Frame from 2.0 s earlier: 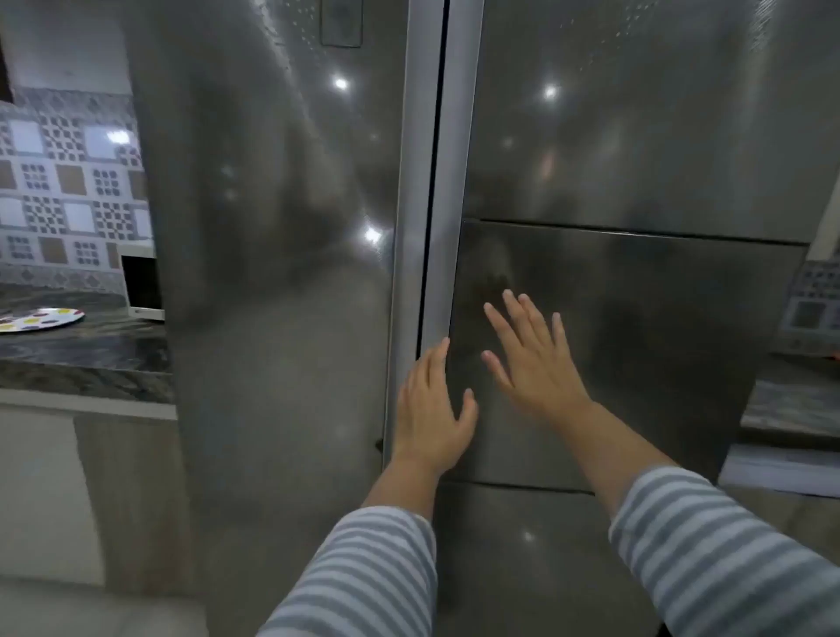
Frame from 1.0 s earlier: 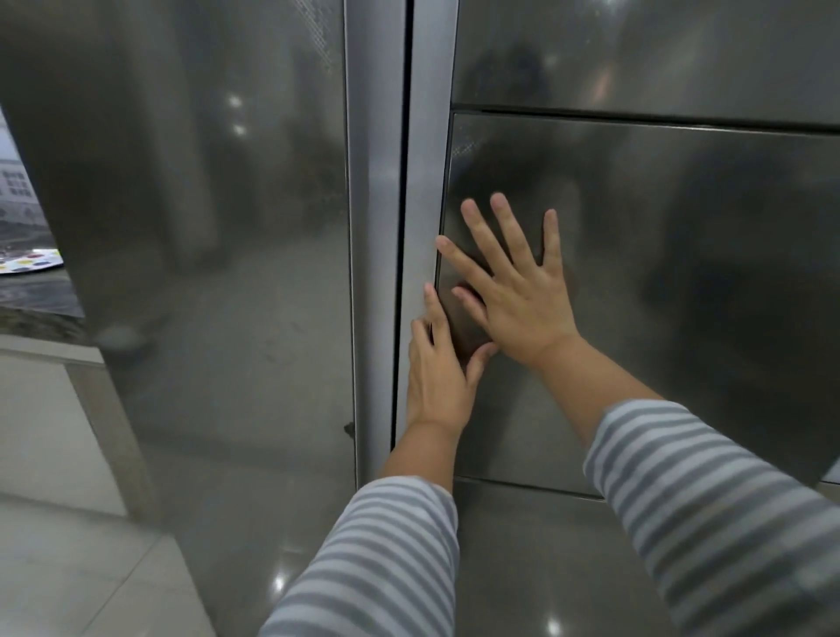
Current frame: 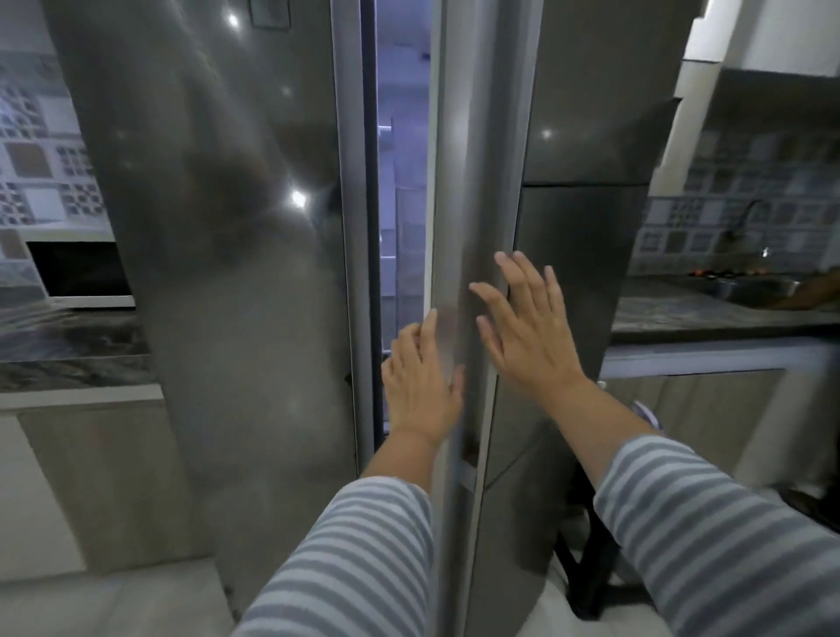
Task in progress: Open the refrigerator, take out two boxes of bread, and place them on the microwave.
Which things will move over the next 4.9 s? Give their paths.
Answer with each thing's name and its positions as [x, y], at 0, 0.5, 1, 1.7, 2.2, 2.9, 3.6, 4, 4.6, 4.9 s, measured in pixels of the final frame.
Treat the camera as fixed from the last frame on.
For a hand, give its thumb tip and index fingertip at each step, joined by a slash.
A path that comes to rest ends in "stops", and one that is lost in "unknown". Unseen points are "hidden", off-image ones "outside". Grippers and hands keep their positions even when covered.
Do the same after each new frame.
right steel refrigerator door: [545, 289] [576, 276] [620, 291] [642, 281] stops
clear plastic bread box: hidden [443, 236] [443, 236] [443, 236] [443, 236] [443, 236] [432, 232] [430, 233] [436, 242] [440, 297]
clear plastic bread box: hidden [469, 237] [469, 237] [469, 237] [469, 237] [469, 237] [464, 236] [462, 237] [477, 249] [485, 307]
sliced bread sandwich: hidden hidden hidden [442, 236] [442, 236] [442, 236] [431, 231] [430, 232] [437, 240] [442, 294]
left hand: [460, 364]/[429, 309] [667, 408]/[575, 306] outside/[737, 330] [470, 381]/[460, 325] [428, 324]/[422, 292] [444, 250]/[443, 240] [444, 242]/[435, 221] [441, 235]/[428, 216] [448, 250]/[433, 222] [454, 304]/[438, 272]
right hand: [484, 316]/[480, 284] [626, 355]/[645, 282] [817, 385]/outside [557, 385]/[532, 351] [457, 329]/[453, 313] [474, 251]/[471, 250] [453, 236]/[468, 216] [455, 240]/[465, 219] [466, 253]/[484, 229] [472, 307]/[492, 280]

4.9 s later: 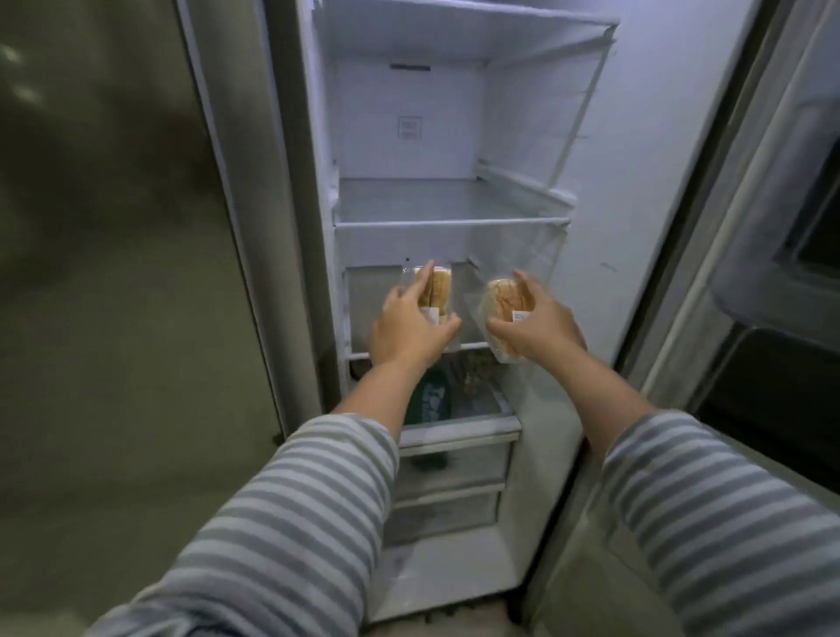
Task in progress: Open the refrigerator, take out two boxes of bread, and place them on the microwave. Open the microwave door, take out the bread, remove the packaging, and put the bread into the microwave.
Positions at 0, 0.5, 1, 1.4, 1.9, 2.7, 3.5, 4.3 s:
clear plastic bread box: [432, 302] [322, 552] outside hidden outside outside outside outside
clear plastic bread box: [507, 315] [448, 501] outside outside outside outside outside outside
sliced bread sandwich: [434, 294] [324, 541] outside hidden outside outside outside outside
left hand: [456, 313]/[428, 256] [364, 574]/[304, 477] outside unknown
right hand: [486, 319]/[518, 269] [431, 531]/[452, 422] outside unknown

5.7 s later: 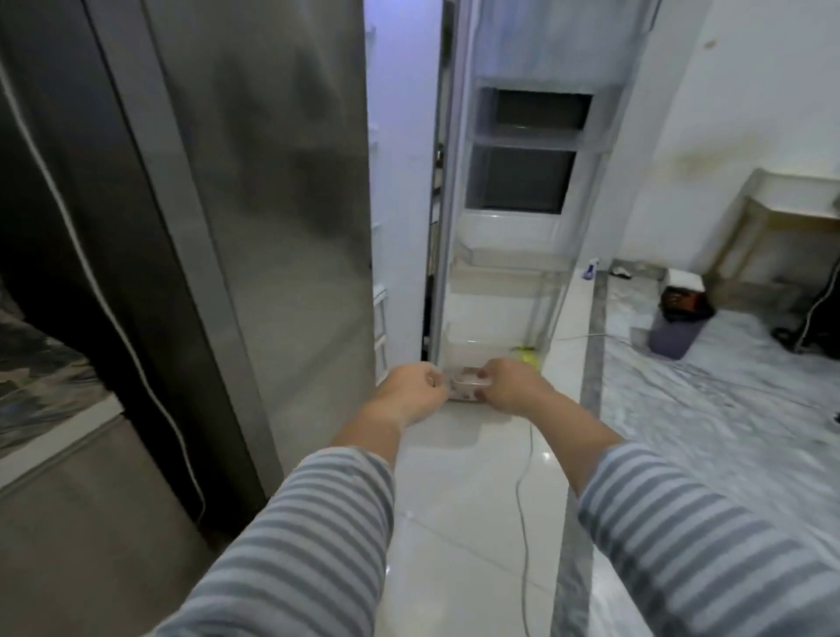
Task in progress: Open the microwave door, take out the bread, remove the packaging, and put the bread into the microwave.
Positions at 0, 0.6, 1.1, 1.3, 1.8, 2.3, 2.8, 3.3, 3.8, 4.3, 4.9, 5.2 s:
right steel refrigerator door: [525, 184] [525, 184] [525, 184] [525, 184] [533, 149] [537, 145] [544, 150] [547, 144] [526, 142] [500, 126] [453, 142] [432, 140]
left hand: [444, 388]/[446, 385] [529, 288]/[529, 289] [571, 245]/[568, 245] [595, 212]/[590, 202] [624, 152]/[602, 117] [615, 154]/[597, 120] [601, 162]/[584, 125] [618, 163]/[604, 135] [598, 169]/[574, 141] [553, 189]/[552, 158] [441, 202]/[431, 169] [419, 194]/[401, 167]
right hand: [474, 387]/[484, 374] [551, 297]/[553, 294] [587, 251]/[586, 248] [617, 220]/[614, 217] [619, 135]/[633, 97] [613, 138]/[632, 98] [610, 141]/[624, 103] [639, 120]/[645, 90] [598, 138]/[608, 96] [550, 129]/[558, 88] [434, 146]/[422, 129] [399, 149]/[391, 128]

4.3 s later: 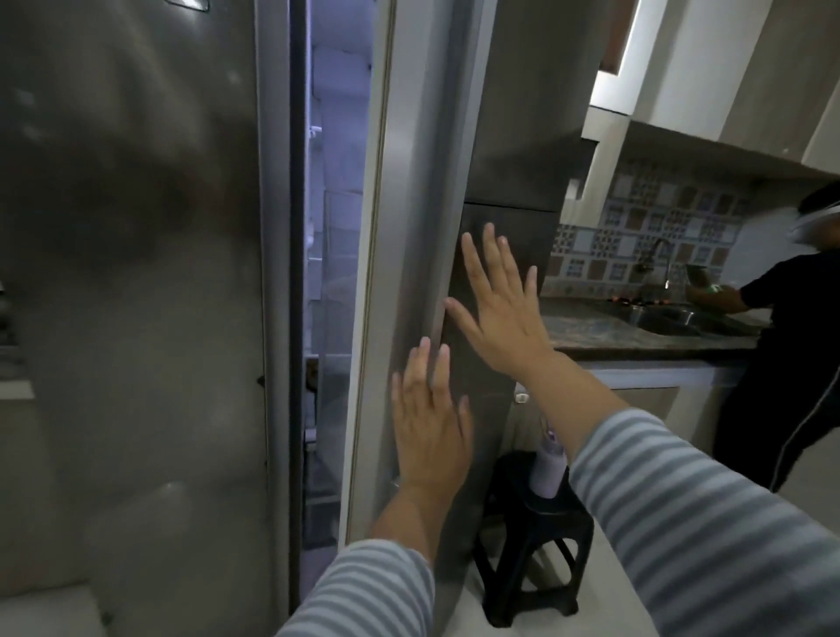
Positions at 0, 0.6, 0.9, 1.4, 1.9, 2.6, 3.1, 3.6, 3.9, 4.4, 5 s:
right steel refrigerator door: [459, 276] [443, 283] [425, 276] [415, 274] [372, 326] hidden hidden hidden hidden hidden hidden
left hand: [468, 400]/[438, 344] [372, 348]/[327, 301] [363, 329]/[315, 290] [360, 332]/[311, 292] [200, 443]/[204, 435] outside outside outside outside outside [38, 221]/[28, 197]
right hand: [448, 295]/[471, 233] [335, 275]/[321, 253] [329, 272]/[311, 247] [328, 272]/[307, 250] [234, 396]/[225, 403] outside outside outside outside outside [47, 212]/[53, 198]

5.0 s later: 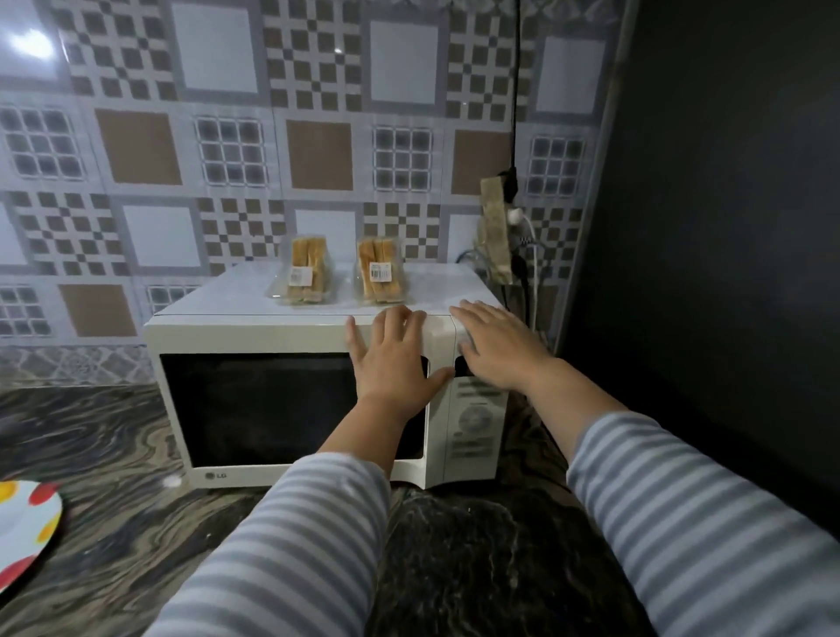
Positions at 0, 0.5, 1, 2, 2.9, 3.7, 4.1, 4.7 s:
clear plastic bread box: [304, 269] [304, 269] [304, 269] [304, 269] [304, 269] [304, 269] [313, 264] [303, 287]
clear plastic bread box: [379, 269] [379, 269] [379, 269] [379, 269] [379, 269] [379, 269] [380, 271] [388, 290]
white microwave door: [295, 405] [295, 404] [296, 404] [261, 479] outside outside stops
left hand: [452, 361]/[420, 304] [463, 361]/[417, 299] [465, 358]/[415, 301] [405, 502]/[329, 369] outside [308, 278]/[292, 249] [332, 264]/[301, 227] [325, 299]/[290, 240]
right hand: [461, 335]/[453, 298] [458, 336]/[452, 299] [459, 338]/[453, 301] [369, 415]/[376, 375] outside [377, 284]/[383, 260] [348, 254]/[374, 229] [359, 281]/[385, 247]

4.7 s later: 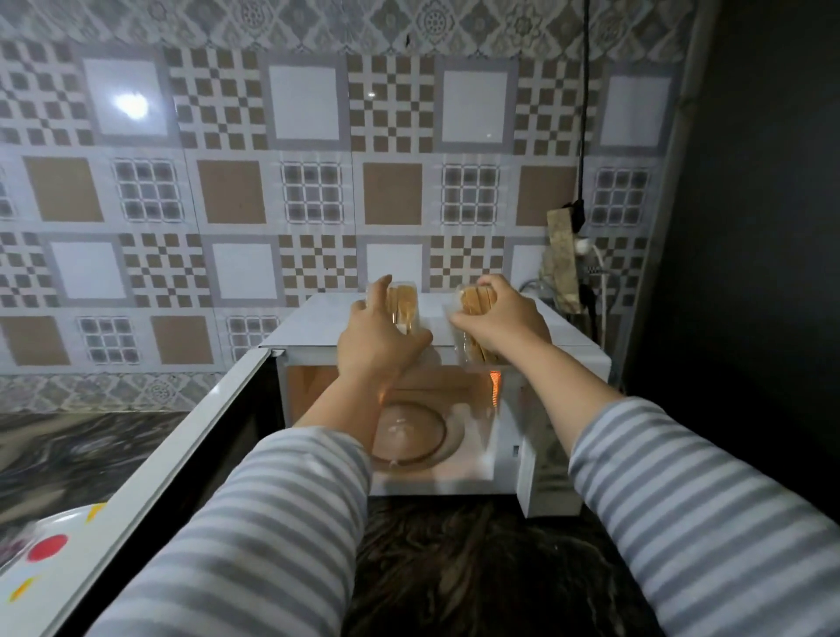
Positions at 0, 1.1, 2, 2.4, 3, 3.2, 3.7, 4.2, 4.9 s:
clear plastic bread box: [403, 319] [427, 604] [422, 622] [424, 619] [427, 612] [422, 593] [388, 558] [374, 545] [388, 575]
clear plastic bread box: [479, 322] [526, 612] outside stops
sliced bread sandwich: [403, 311] [428, 613] outside outside outside outside [390, 595] [387, 587] [474, 578]
left hand: [423, 331]/[388, 275] outside/[412, 555] outside/[382, 613] outside/[380, 602] outside/[379, 580] [410, 606]/[384, 536] [366, 552]/[377, 528] [356, 543]/[363, 523] outside/[363, 578]
right hand: [455, 313]/[475, 280] [498, 613]/[516, 544] outside outside outside/[489, 611] [428, 633]/[432, 612] [365, 602]/[398, 587] [355, 600]/[382, 599] [445, 574]/[475, 567]

